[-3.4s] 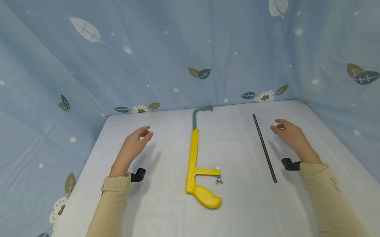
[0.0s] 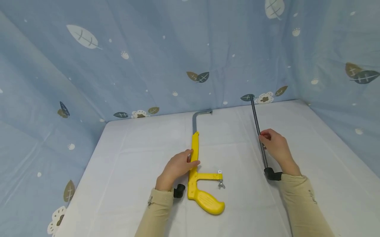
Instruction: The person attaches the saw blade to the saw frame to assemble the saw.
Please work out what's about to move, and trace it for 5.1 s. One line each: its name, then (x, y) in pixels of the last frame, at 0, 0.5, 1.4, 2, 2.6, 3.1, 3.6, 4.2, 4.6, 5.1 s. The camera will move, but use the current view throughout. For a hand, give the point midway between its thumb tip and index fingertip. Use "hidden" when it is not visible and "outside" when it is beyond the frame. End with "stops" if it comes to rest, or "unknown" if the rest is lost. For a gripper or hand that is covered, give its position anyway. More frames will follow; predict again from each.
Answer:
thin metal saw blade: (259, 134) (255, 131) (242, 132) (235, 134) (227, 138) (220, 138) stops
right hand: (261, 136) (255, 130) (242, 130) (236, 132) (227, 135) (220, 136) stops

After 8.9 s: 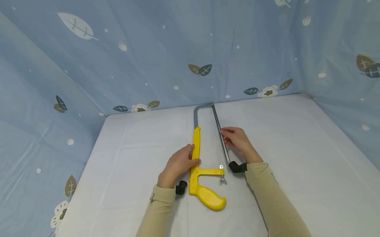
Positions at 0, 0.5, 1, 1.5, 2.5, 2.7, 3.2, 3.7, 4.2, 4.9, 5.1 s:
right hand: (220, 131) (219, 132) (218, 134) (217, 134) (217, 134) (217, 134) (217, 134) (218, 131) (220, 133) (221, 171) (222, 180)

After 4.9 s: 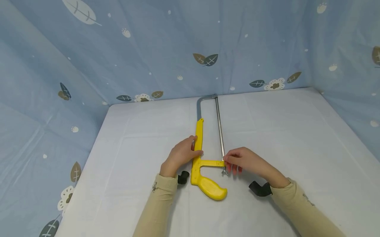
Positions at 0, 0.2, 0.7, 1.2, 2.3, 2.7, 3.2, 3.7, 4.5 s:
right hand: (224, 164) (225, 172) (226, 177) stops

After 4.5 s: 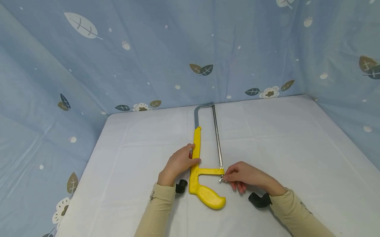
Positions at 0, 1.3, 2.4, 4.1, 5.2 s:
left hand: (196, 155) (196, 157) (195, 164) (195, 163) unknown

